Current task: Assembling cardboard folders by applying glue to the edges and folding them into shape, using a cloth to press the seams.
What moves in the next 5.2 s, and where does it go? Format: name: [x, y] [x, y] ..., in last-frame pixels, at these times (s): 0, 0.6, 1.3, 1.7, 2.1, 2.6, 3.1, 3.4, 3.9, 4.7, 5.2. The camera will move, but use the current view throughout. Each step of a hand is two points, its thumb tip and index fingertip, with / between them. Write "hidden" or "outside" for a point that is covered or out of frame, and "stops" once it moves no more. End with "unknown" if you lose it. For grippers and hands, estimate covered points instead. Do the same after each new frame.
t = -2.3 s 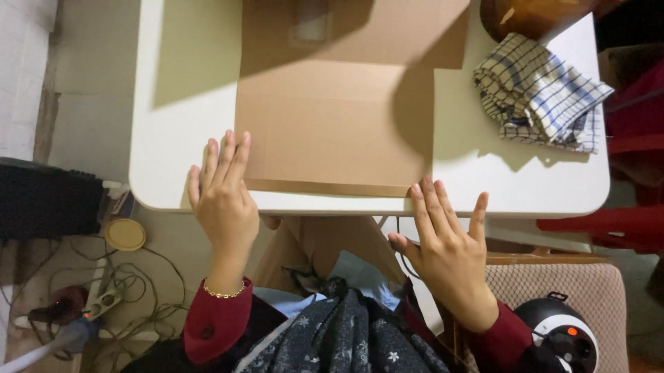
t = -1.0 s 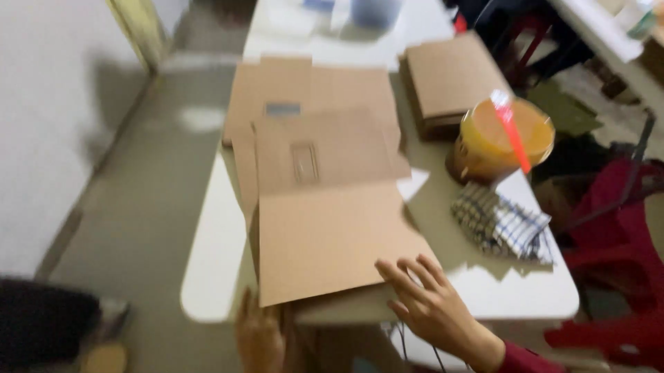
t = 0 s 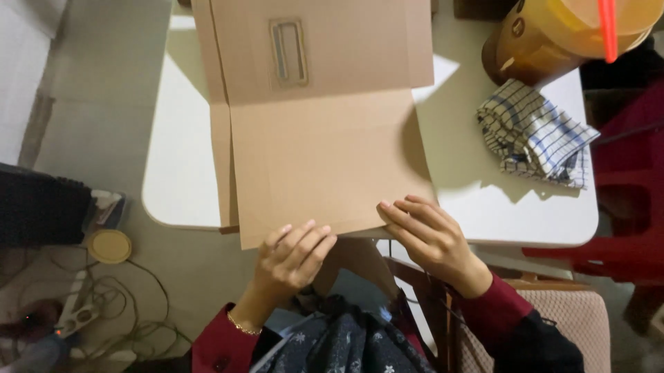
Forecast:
brown cardboard folder sheet with window: [322, 104] [327, 114] [329, 114] [334, 116] [334, 115] [337, 108] [336, 107] [334, 101] [332, 102] [335, 94] [338, 94]
left hand: [327, 246]/[335, 237] [343, 212]/[344, 216] [356, 205]/[361, 178] [361, 205]/[363, 179] [360, 208]/[365, 182] [359, 211]/[363, 186] [367, 212]/[360, 188] [335, 218]/[312, 211] [325, 211]/[304, 206] [284, 207]/[267, 214] [285, 204]/[279, 203]
right hand: [392, 222]/[387, 227] [385, 212]/[384, 214] [385, 211]/[386, 193] [350, 262]/[373, 210] [360, 255]/[384, 201] [351, 270]/[389, 203] [341, 269]/[376, 205] [344, 262]/[374, 203] [295, 279]/[335, 213] [338, 257]/[368, 204] [256, 273]/[294, 203]

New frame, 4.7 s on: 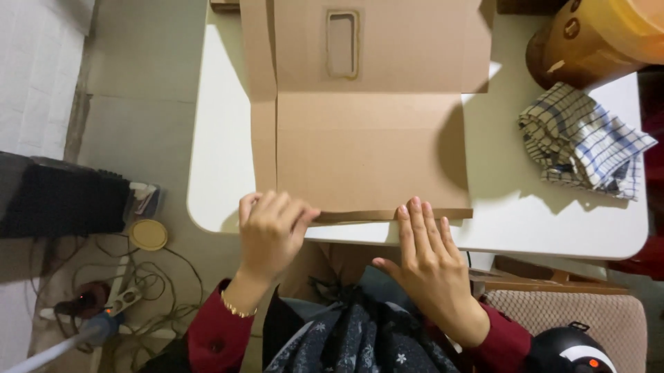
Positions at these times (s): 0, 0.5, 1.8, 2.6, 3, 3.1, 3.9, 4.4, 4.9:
brown cardboard folder sheet with window: [371, 98] [374, 97] [373, 99] [378, 95] [376, 102] [371, 104] [358, 170] [361, 184] [350, 180]
brown cardboard folder sheet with window: [264, 109] [264, 109] [264, 109] [264, 109] [264, 109] [264, 109] [245, 209] [262, 250] [270, 272]
left hand: [321, 211]/[303, 217] [319, 207]/[314, 206] [322, 247]/[281, 197] [372, 248]/[346, 195] [267, 222]/[237, 184] [266, 225]/[257, 199] [308, 271]/[304, 253] [249, 274]/[254, 275] [222, 251]/[198, 231]
right hand: [372, 260]/[403, 210] [295, 274]/[329, 207] [394, 260]/[428, 205] [407, 263]/[422, 214] [416, 252]/[441, 212] [415, 251]/[436, 213] [425, 267]/[450, 221] [464, 299]/[483, 268] [491, 268]/[503, 231]

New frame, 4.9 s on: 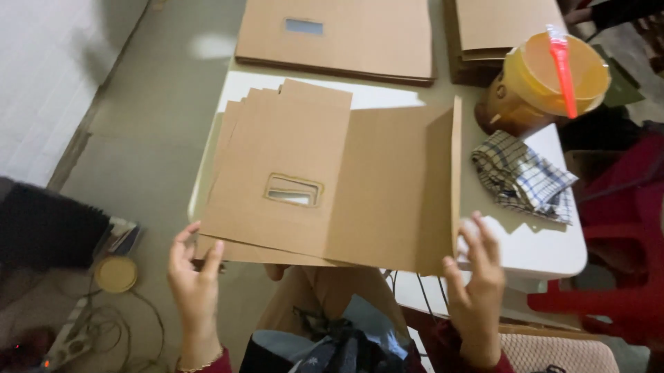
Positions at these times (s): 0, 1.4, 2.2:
brown cardboard folder sheet with window: [337, 181] [333, 164] [339, 162]
brown cardboard folder sheet with window: [265, 254] hidden [214, 175]
left hand: [220, 243]/[201, 224] [242, 247]/[223, 217] [229, 237]/[220, 220]
right hand: [451, 257]/[457, 225] [407, 206]/[413, 201] [417, 203]/[432, 192]

